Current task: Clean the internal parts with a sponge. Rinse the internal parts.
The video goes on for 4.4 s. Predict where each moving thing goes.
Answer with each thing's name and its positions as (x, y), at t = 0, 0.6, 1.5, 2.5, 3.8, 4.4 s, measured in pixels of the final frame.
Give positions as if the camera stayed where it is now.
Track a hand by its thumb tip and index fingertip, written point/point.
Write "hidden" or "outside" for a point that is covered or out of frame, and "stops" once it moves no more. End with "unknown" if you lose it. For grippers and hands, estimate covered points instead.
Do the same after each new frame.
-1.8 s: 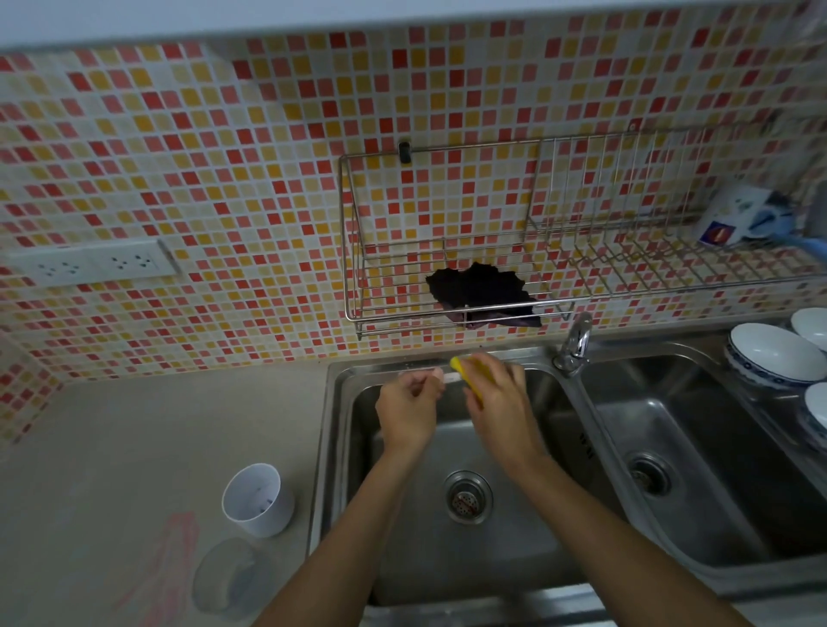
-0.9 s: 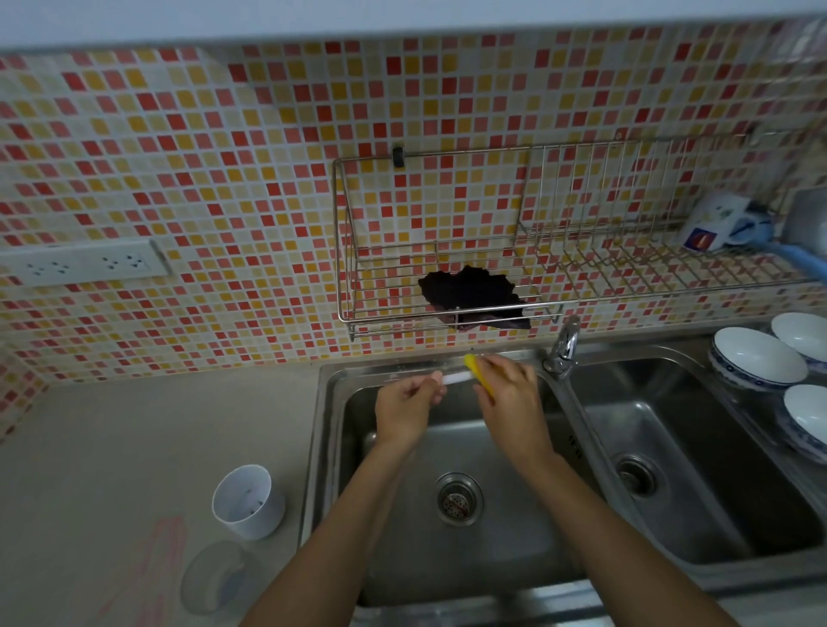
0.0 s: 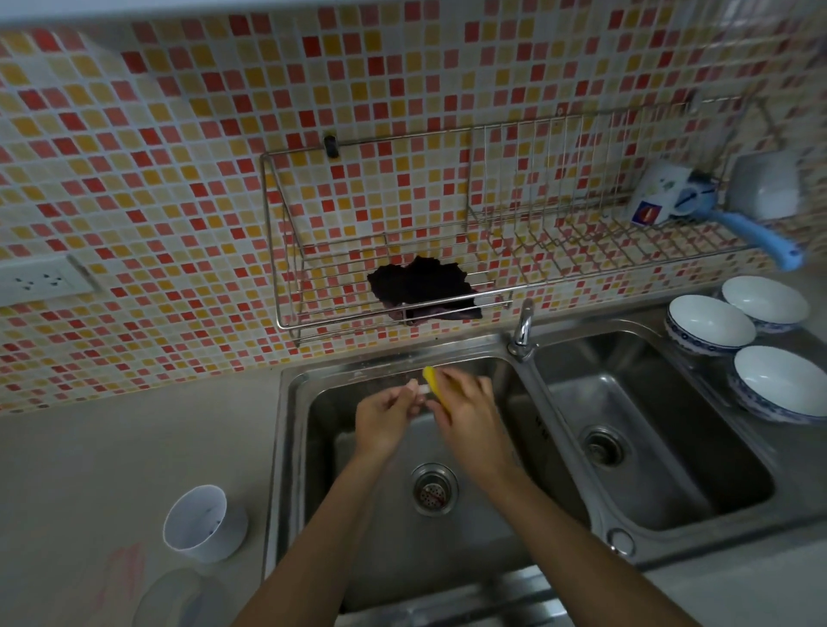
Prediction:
yellow sponge: (432, 381) (539, 361) (556, 377) (518, 405) (496, 380) (434, 350)
small white filter stick: (423, 390) (512, 387) (523, 377) (462, 381) (403, 395) (383, 433)
left hand: (412, 383)/(423, 395) (499, 372)/(503, 368) (512, 358)/(511, 351) (446, 369)/(448, 360) (398, 385)/(390, 390) (371, 426)/(367, 426)
right hand: (436, 404)/(434, 372) (537, 365)/(542, 358) (556, 382)/(556, 367) (505, 360)/(499, 377) (500, 351)/(494, 373) (476, 402)/(475, 414)

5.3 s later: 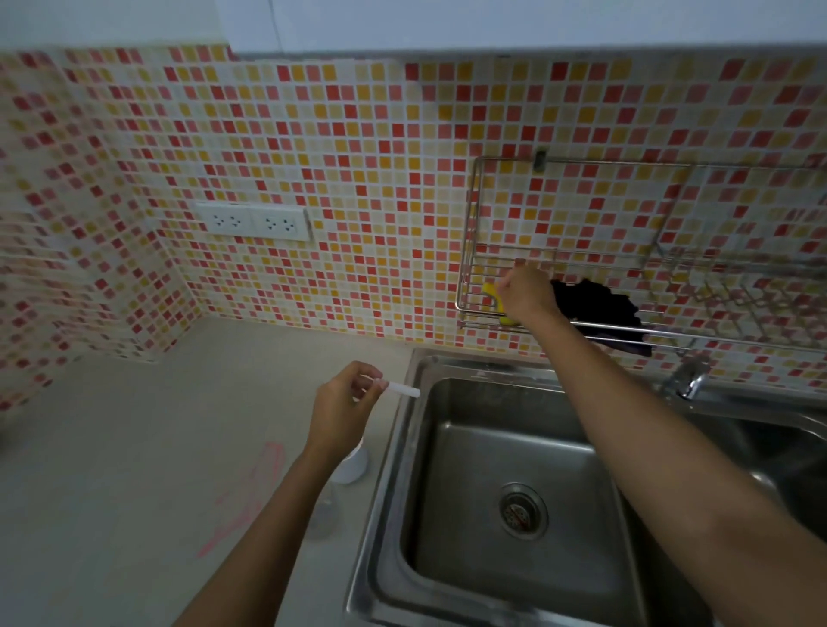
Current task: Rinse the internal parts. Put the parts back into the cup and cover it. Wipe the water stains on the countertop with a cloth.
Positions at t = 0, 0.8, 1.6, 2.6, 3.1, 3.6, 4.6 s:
small white filter stick: (402, 389) (332, 438) (336, 442) hidden hidden hidden hidden
white cup-shaped humidifier cover: (350, 464) (350, 464) (346, 448) (347, 450) (302, 467) (309, 471) (319, 459)
clear plastic cup: (323, 515) (323, 515) (323, 515) (315, 474) (295, 484) (296, 485) hidden
left hand: (384, 381)/(380, 379) (328, 434)/(331, 429) (333, 435)/(338, 431) (337, 500)/(314, 456) (338, 489)/(309, 446) (333, 493)/(316, 455) (444, 356)/(435, 307)
right hand: (504, 287)/(508, 302) (348, 468)/(370, 412) (334, 472)/(348, 427) (354, 478)/(338, 419) (292, 439)/(295, 431) (303, 443)/(305, 444) (499, 344)/(509, 310)

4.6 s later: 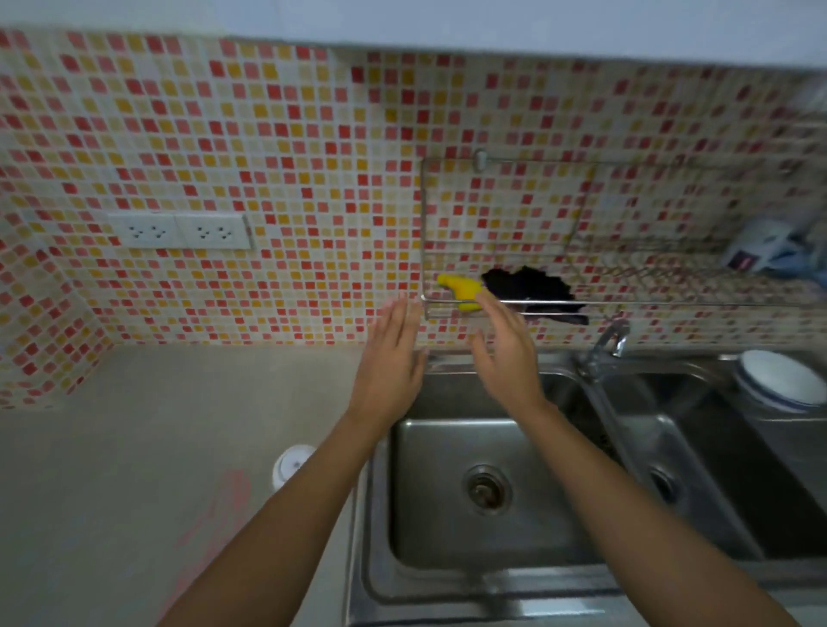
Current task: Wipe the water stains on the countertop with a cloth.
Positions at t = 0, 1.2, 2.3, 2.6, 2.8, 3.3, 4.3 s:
white cup-shaped humidifier cover: (293, 468) (293, 468) (261, 450) (130, 431) (104, 435) (78, 430) (88, 424)
black cloth: (532, 292) (516, 256) (370, 470) (250, 577) (261, 475) (227, 505) (295, 388)
left hand: (426, 342)/(413, 296) (494, 324)/(462, 274) (285, 478)/(255, 432) (169, 451)/(120, 417) (147, 453)/(90, 422) (117, 449)/(63, 419) (122, 445)/(74, 418)
right hand: (475, 324)/(479, 292) (546, 249)/(535, 234) (317, 459)/(332, 433) (159, 621)/(180, 566) (193, 494)/(203, 465) (148, 526)/(161, 492) (235, 388)/(258, 368)

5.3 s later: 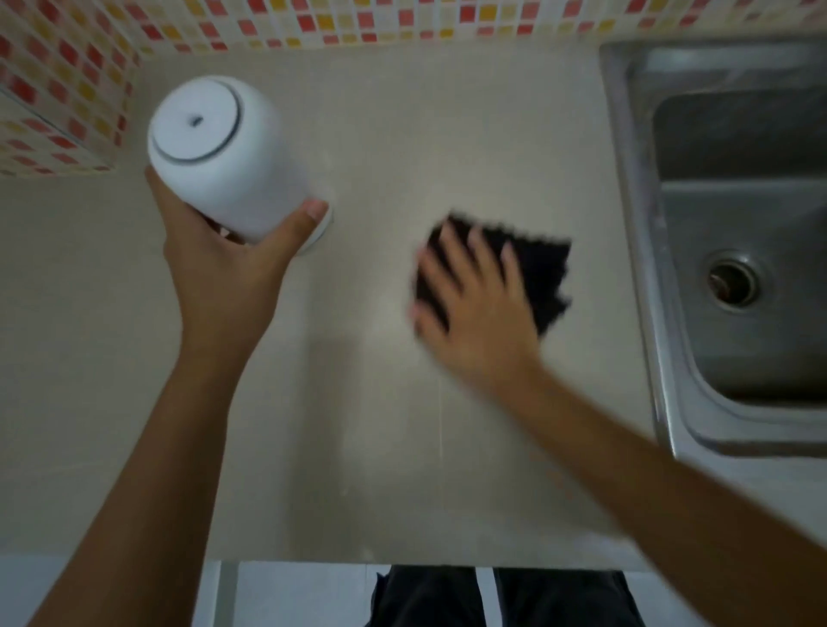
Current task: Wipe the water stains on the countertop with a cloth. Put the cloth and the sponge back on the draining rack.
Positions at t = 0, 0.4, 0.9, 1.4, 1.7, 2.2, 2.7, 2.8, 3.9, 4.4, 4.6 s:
white cup-shaped humidifier cover: (230, 159) (212, 179) (234, 147) (269, 171) (252, 191) (224, 192) (186, 159) (199, 152) (408, 242) stops
black cloth: (498, 281) (427, 211) (482, 411) (590, 233) (434, 340) (577, 344) (355, 349) (382, 413) (562, 346) (537, 359) (543, 366)
left hand: (311, 198)/(191, 147) (290, 207)/(175, 152) (315, 187)/(191, 129) (347, 208)/(233, 157) (337, 227)/(215, 175) (311, 231)/(184, 172) (275, 195)/(131, 129) (289, 187)/(154, 124) (462, 283)/(384, 207) (510, 331)/(473, 331) (504, 336)/(477, 338)
right hand: (419, 304)/(428, 253) (363, 239)/(360, 202) (412, 461)/(402, 394) (516, 218)/(542, 176) (357, 377)/(365, 320) (495, 347)/(508, 292) (293, 409)/(284, 356) (336, 489)/(307, 435) (502, 346)/(498, 297) (538, 326)/(568, 276) (555, 316)/(566, 315)

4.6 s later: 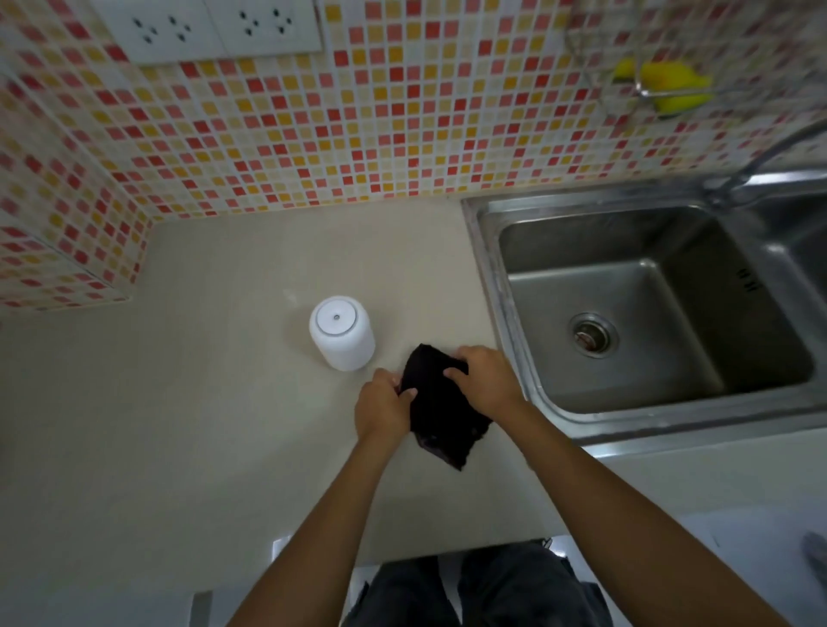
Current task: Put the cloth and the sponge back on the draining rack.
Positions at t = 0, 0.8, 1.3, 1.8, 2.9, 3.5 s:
yellow sponge: (672, 85) (672, 85) (672, 85) (672, 85) hidden (694, 52)
black cloth: (443, 403) (478, 339) (669, 236) outside (738, 81) (737, 81)
left hand: (413, 385)/(396, 389) (478, 321)/(487, 320) (635, 207)/(625, 200) outside (707, 53)/(675, 24) (694, 68)/(663, 48)
right hand: (445, 368)/(456, 367) (500, 333)/(495, 291) (707, 203)/(704, 203) outside (764, 66)/(742, 38) (760, 69)/(734, 40)

